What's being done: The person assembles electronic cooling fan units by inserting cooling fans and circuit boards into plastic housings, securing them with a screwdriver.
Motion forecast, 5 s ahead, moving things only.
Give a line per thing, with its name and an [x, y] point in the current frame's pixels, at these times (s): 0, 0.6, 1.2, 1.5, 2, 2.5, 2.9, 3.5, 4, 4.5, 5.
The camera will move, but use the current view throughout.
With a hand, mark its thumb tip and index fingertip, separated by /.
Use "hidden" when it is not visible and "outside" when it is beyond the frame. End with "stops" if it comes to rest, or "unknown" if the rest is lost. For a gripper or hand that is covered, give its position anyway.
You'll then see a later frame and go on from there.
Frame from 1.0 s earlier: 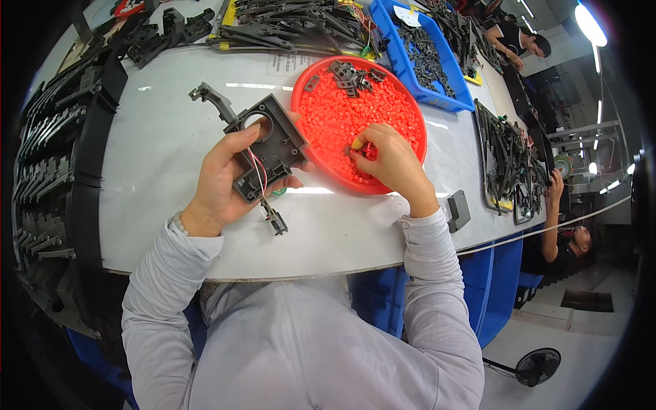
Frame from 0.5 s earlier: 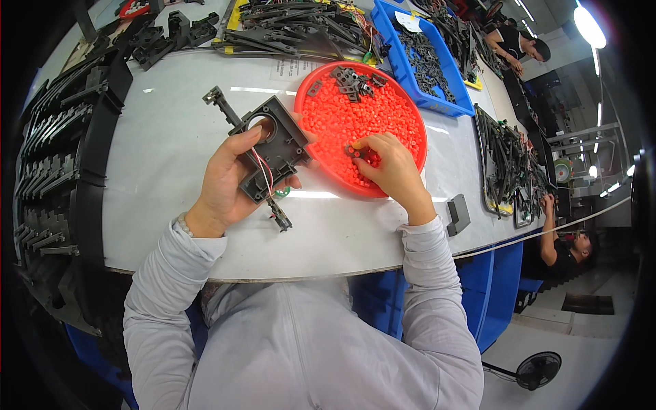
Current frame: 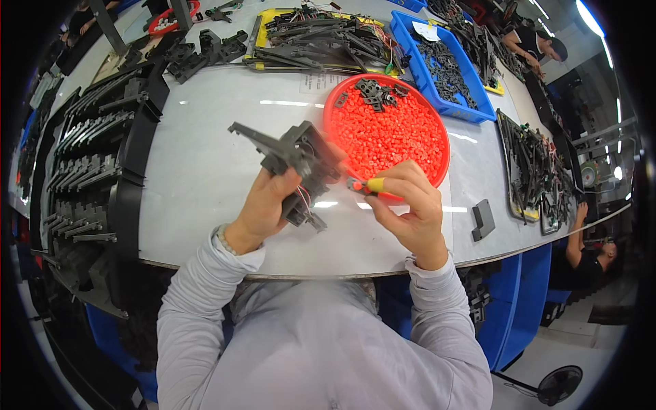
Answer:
dark gray plastic housing with arm and wired boards: [299, 169] [304, 203] [296, 212] [291, 208] [293, 210] [288, 205] [287, 212] [275, 211] [282, 219] [284, 224] [286, 227]
small gray holder with two red buttons: [360, 187] hidden hidden hidden hidden [323, 211] [321, 220] [308, 214] hidden hidden hidden
left hand: [292, 162]/[323, 133] [314, 219]/[322, 160] [313, 218]/[315, 165] [280, 195]/[301, 159] [302, 221]/[307, 165] [286, 203]/[300, 147] [289, 211]/[300, 156] [294, 212]/[283, 163] [288, 236]/[292, 172] [297, 250]/[294, 174] [301, 268]/[288, 179]
right hand: [370, 196]/[371, 184] [359, 231]/[351, 215] [340, 233]/[333, 221] [332, 228]/[330, 217] [330, 230]/[332, 220] [326, 240]/[321, 202] [305, 275]/[299, 252] [330, 242]/[341, 222] [330, 226]/[338, 219] [325, 227]/[336, 219] [326, 234]/[333, 221]

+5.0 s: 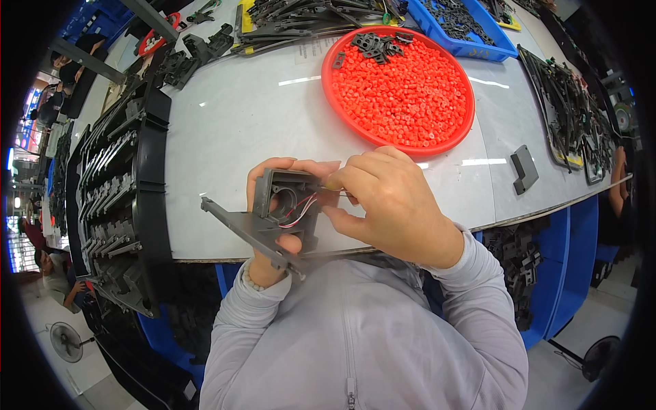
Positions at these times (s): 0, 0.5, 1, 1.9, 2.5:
left hand: [298, 251]/[285, 156] [305, 236]/[287, 152] [280, 235]/[284, 146] [282, 225]/[302, 149] [266, 227]/[319, 163]
right hand: [339, 207]/[343, 192] [337, 202]/[341, 179] [381, 142]/[357, 145] [335, 265]/[324, 249] [313, 200]/[317, 192]

